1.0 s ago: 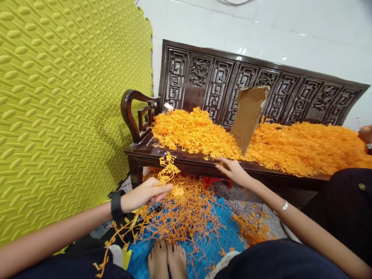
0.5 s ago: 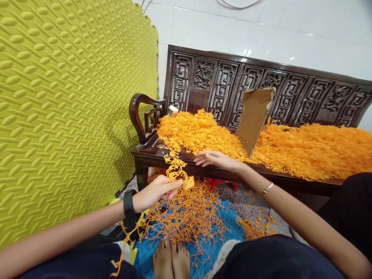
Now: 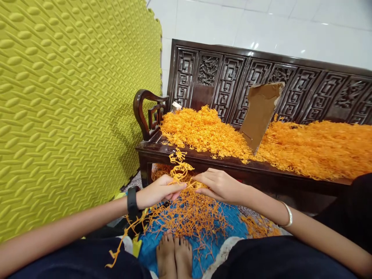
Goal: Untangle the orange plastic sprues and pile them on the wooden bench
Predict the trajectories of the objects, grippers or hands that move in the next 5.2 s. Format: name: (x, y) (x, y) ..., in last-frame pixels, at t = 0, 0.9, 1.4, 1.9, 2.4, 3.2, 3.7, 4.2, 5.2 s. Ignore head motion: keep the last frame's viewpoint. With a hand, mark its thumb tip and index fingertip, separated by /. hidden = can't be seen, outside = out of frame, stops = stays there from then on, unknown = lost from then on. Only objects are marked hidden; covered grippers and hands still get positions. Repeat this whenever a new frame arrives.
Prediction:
branching orange plastic sprue bunch: (173, 184) (177, 186) (164, 178) (163, 180) (169, 188) (181, 202) (166, 186) (165, 182) (174, 183)
left hand: (189, 184)/(173, 201) (182, 187)/(163, 199) (176, 178)/(160, 190) (175, 178)/(157, 193) (181, 190)/(161, 205) (189, 213)/(164, 221) (174, 192)/(150, 205) (176, 188)/(155, 204) (188, 183)/(170, 196)
right hand: (198, 192)/(193, 182) (220, 193)/(221, 197) (226, 144)/(225, 140) (203, 161)/(196, 152) (201, 195)/(207, 202) (227, 220)/(242, 242) (225, 187)/(229, 196) (217, 143)/(220, 134) (210, 166)/(215, 172)

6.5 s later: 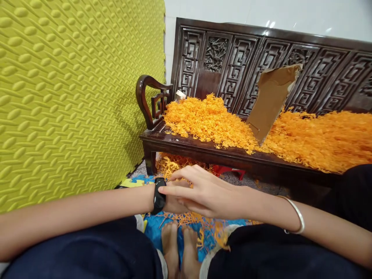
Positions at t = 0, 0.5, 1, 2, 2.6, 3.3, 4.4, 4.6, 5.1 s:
branching orange plastic sprue bunch: hidden hidden hidden (182, 169) (180, 167) (173, 157) (186, 167) (185, 169) (183, 168)
right hand: (183, 201)/(161, 190) (181, 182)/(167, 184) (174, 187)/(166, 165) (210, 165)/(211, 166) (213, 157)/(210, 156) (237, 140)/(237, 141) (233, 131)/(224, 133) (216, 152)/(195, 154) (210, 167)/(206, 170)

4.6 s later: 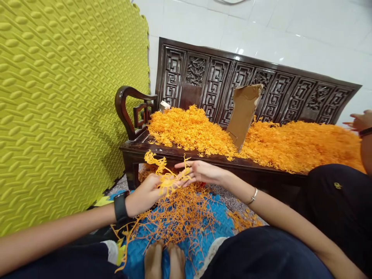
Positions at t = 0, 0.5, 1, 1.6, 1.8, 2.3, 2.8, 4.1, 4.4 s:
branching orange plastic sprue bunch: (164, 181) (163, 181) (150, 171) (166, 181) (173, 186) (173, 178) (168, 181) (164, 188) (166, 189)
left hand: (179, 184)/(170, 194) (177, 185)/(164, 197) (166, 177)/(155, 191) (179, 190)/(170, 203) (185, 196)/(186, 200) (183, 179)/(178, 185) (176, 183)/(165, 195) (167, 188)/(155, 200) (169, 192)/(157, 202)
right hand: (194, 163)/(176, 165) (190, 178)/(188, 180) (229, 144)/(227, 145) (205, 138)/(202, 142) (195, 147)/(180, 152) (191, 178)/(185, 157) (198, 166)/(198, 160) (211, 139)/(208, 139) (187, 188)/(178, 171)

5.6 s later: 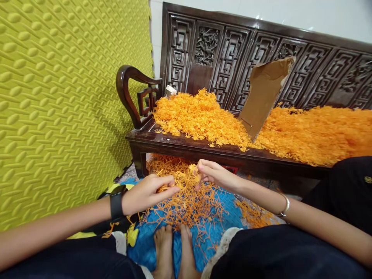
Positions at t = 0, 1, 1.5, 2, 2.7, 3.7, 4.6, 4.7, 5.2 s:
branching orange plastic sprue bunch: (176, 183) (173, 187) (175, 187) (174, 185) (177, 181) (179, 173) (175, 177) (176, 175) (181, 166)
left hand: (178, 190)/(168, 196) (174, 188)/(166, 194) (175, 191)/(166, 196) (174, 189)/(165, 194) (178, 185)/(167, 194) (181, 178)/(168, 188) (179, 180)/(168, 189) (180, 178)/(169, 188) (185, 167)/(175, 179)
right hand: (197, 166)/(199, 173) (201, 191)/(191, 185) (201, 189)/(191, 185) (207, 178)/(200, 182) (215, 168)/(209, 170) (225, 122)/(233, 108) (205, 159)/(208, 166) (206, 155)/(209, 163) (213, 138)/(213, 145)

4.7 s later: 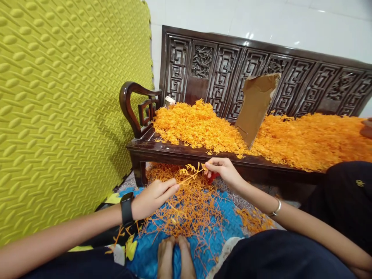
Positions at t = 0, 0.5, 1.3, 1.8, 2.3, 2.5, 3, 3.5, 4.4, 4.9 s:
branching orange plastic sprue bunch: (176, 184) (180, 176) (178, 182) (178, 195) (182, 190) (181, 190) (181, 194) (179, 195) (179, 191) (174, 184)
left hand: (179, 187)/(169, 197) (184, 177)/(174, 189) (186, 180)/(186, 188) (190, 198)/(188, 200) (187, 189)/(181, 198) (185, 190)/(176, 201) (187, 196)/(177, 207) (184, 198)/(175, 208) (185, 192)/(170, 203) (178, 175)/(176, 189)
right hand: (203, 165)/(206, 171) (209, 149)/(210, 155) (224, 134)/(227, 124) (187, 208)/(180, 196) (205, 179)/(200, 177) (206, 177)/(203, 180) (205, 196)/(206, 190) (201, 189)/(198, 190) (211, 172)/(217, 173) (232, 141)/(237, 139)

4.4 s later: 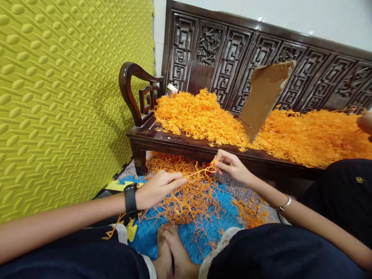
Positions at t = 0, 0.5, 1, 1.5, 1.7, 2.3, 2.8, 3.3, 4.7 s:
branching orange plastic sprue bunch: (181, 179) (177, 171) (172, 164) (176, 169) (177, 172) (177, 189) (169, 196) (160, 174) (161, 169)
left hand: (187, 180)/(172, 189) (180, 163)/(178, 176) (174, 147)/(186, 152) (187, 158)/(194, 154) (190, 164)/(193, 158) (187, 184)/(185, 196) (179, 187)/(173, 202) (158, 140)/(175, 148) (150, 127)/(155, 150)
right hand: (215, 162)/(220, 163) (236, 133)/(242, 131) (211, 129)/(212, 127) (184, 175)/(184, 171) (189, 178)/(190, 176) (204, 180)/(205, 177) (215, 171)/(219, 170) (234, 126)/(235, 124) (187, 172)/(181, 175)

